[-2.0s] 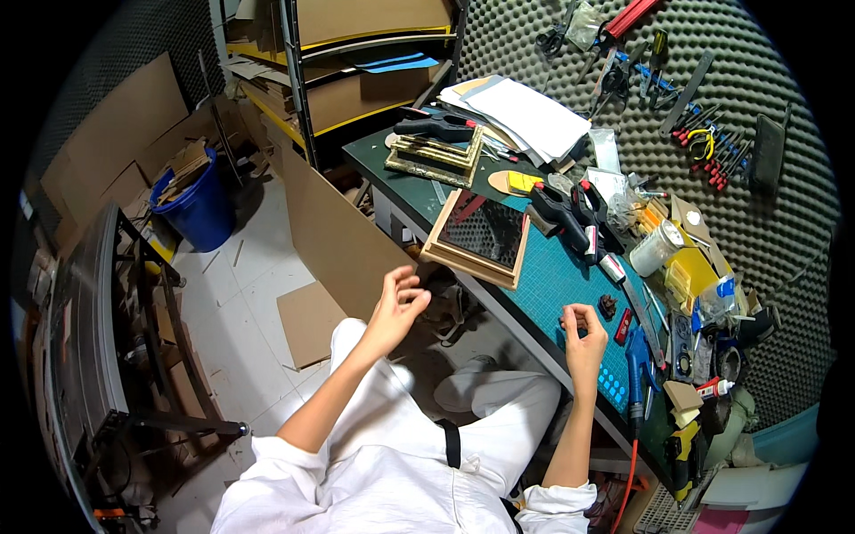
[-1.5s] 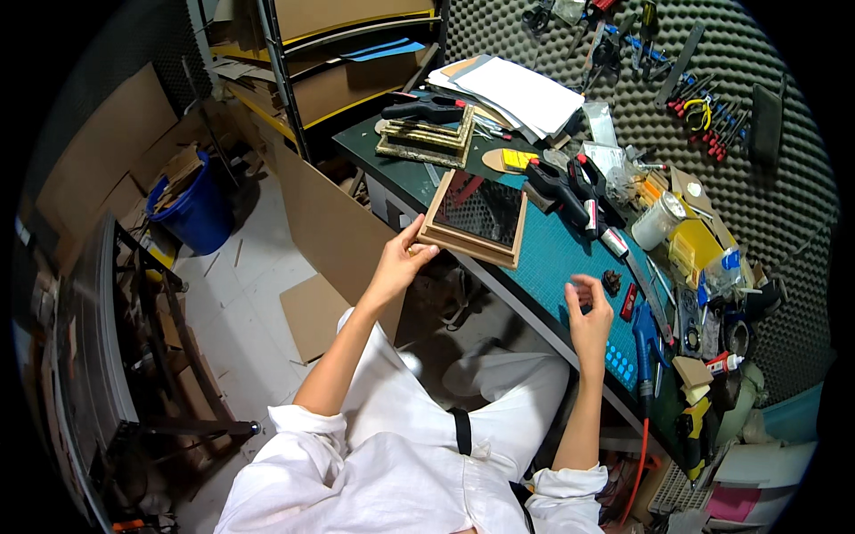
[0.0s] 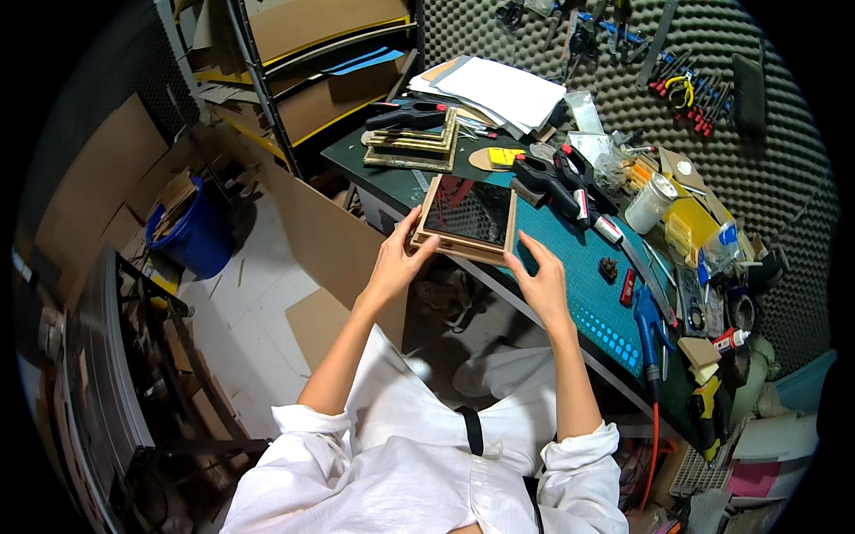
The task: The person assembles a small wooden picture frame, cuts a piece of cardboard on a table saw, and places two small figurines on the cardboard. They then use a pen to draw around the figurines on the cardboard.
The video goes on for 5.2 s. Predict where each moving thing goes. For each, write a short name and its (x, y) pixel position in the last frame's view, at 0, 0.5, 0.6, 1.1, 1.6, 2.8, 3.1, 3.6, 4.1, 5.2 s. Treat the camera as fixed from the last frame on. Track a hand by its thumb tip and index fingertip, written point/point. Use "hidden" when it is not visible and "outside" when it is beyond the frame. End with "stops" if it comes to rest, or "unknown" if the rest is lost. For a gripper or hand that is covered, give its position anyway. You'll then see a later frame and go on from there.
left hand: (436, 240)/(417, 208) (434, 232)/(425, 208) (435, 232)/(424, 208) (435, 233)/(425, 210) (435, 233)/(426, 210) (421, 244)/(416, 223) (425, 247)/(413, 221) (435, 248)/(422, 222) (441, 260)/(423, 230) (363, 323)/(364, 316)
right hand: (510, 256)/(524, 236) (503, 252)/(510, 233) (505, 250)/(512, 231) (507, 249)/(511, 231) (507, 249)/(512, 232) (527, 256)/(525, 230) (507, 264)/(518, 231) (508, 267)/(518, 236) (509, 267)/(520, 237) (534, 263)/(532, 245)

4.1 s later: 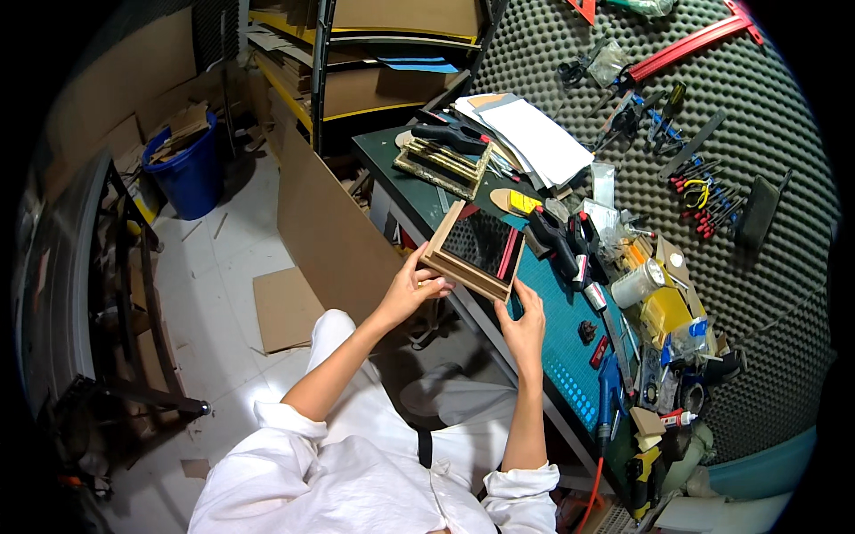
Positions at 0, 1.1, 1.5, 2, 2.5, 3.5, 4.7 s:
left hand: (441, 279)/(429, 245) (340, 315)/(343, 309) stops
right hand: (500, 304)/(517, 280) (524, 307)/(527, 290) stops

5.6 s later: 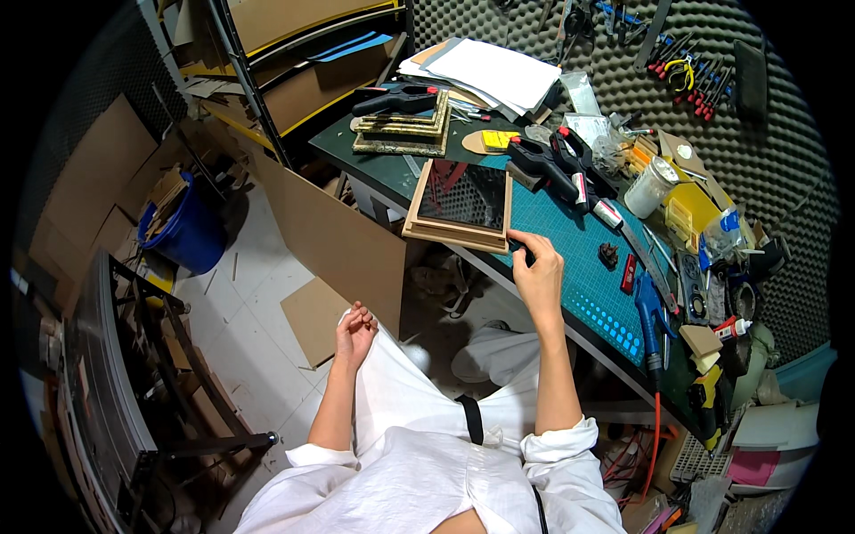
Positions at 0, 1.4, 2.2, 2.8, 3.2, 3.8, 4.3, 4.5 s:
left hand: (357, 311)/(359, 303) (420, 223)/(412, 206) (421, 225)/(414, 209) (428, 232)/(413, 207) (423, 229)/(407, 207) (398, 201)/(425, 217) (388, 205)/(393, 206) (390, 331)/(360, 297)
right hand: (524, 248)/(515, 231) (503, 241)/(511, 227) (504, 242)/(510, 230) (500, 247)/(508, 230) (497, 247)/(507, 230) (543, 241)/(534, 227) (542, 239)/(533, 226) (552, 243)/(543, 232)

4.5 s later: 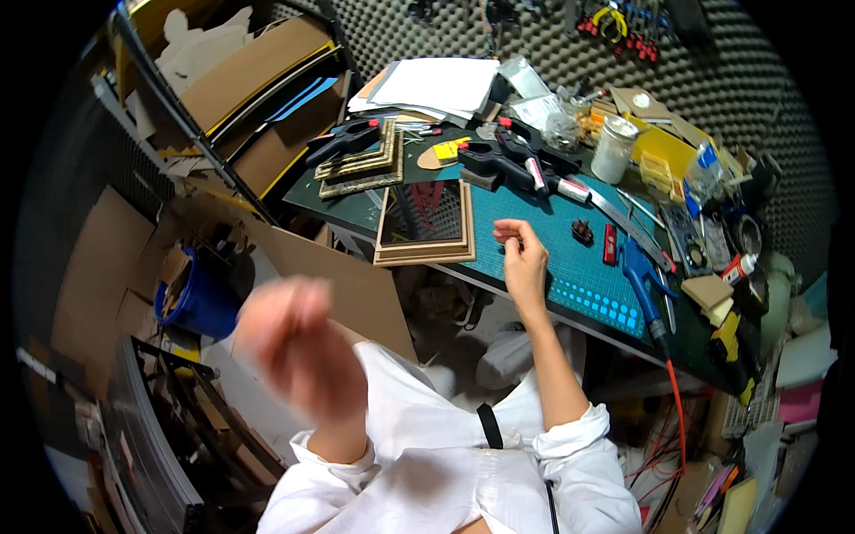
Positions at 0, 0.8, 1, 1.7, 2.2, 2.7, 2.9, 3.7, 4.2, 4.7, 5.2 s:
left hand: (316, 357)/(281, 335) outside outside (366, 507)/(358, 493) (378, 499)/(379, 482) (390, 491)/(397, 479) (388, 480)/(392, 469) (389, 456)/(391, 445) (409, 448)/(411, 436) (429, 447)/(432, 436) (436, 447)/(442, 435)

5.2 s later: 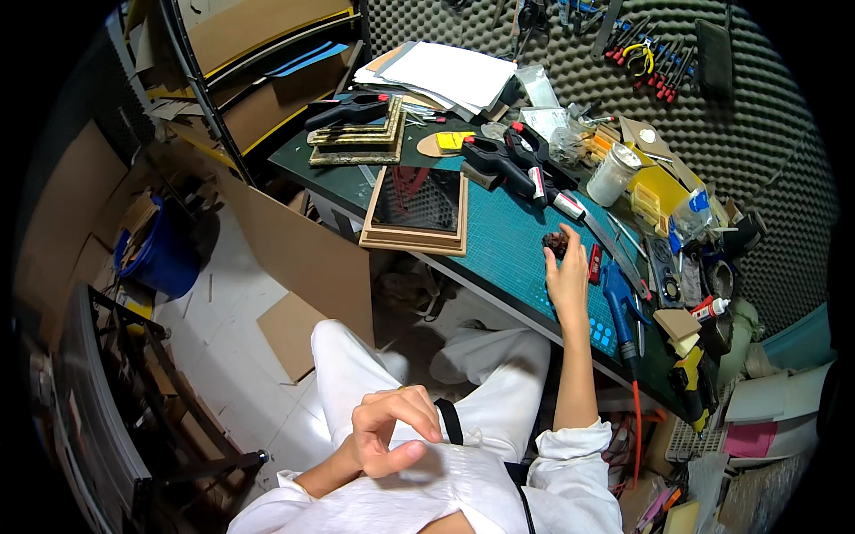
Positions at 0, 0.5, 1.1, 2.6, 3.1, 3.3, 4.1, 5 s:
small dark brown figurine: (554, 244) (555, 244) (556, 245) (556, 244) (622, 223) (624, 207) hidden hidden
steel ruler: (598, 232) (598, 232) (598, 232) (598, 232) (598, 232) (598, 232) (594, 223) (634, 221)
left hand: (422, 445)/(430, 434) (421, 447)/(429, 436) (422, 445)/(429, 437) (420, 440)/(428, 429) (345, 280)/(343, 266) (347, 247)/(346, 236) (366, 245)/(366, 233) (363, 243)/(364, 232)
right hand: (551, 250)/(566, 228) (551, 251)/(566, 228) (551, 250)/(567, 229) (552, 251)/(567, 229) (607, 220)/(619, 213) (612, 207)/(624, 203) (595, 232)/(606, 225) (665, 253)/(677, 246)

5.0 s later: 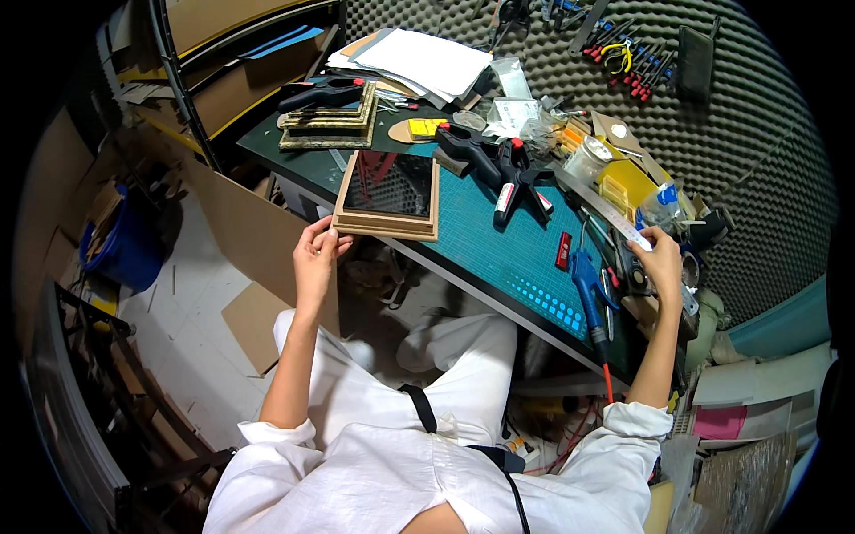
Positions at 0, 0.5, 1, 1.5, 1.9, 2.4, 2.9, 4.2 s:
steel ruler: (605, 211) (515, 217) (412, 253) (414, 233) (430, 235) (438, 240) (452, 250) (684, 338)
left hand: (333, 229)/(333, 218) (331, 231)/(334, 219) (339, 247)/(334, 231) (340, 247)/(331, 236) (330, 251)/(321, 243) (326, 252)/(316, 244) (315, 250)/(308, 240) (301, 321)/(304, 320)
right hand: (634, 243)/(645, 236) (579, 284)/(592, 275) (488, 284)/(495, 262) (490, 272)/(494, 249) (487, 275)/(492, 250) (486, 276)/(492, 251) (482, 278)/(492, 256) (678, 336)/(680, 308)

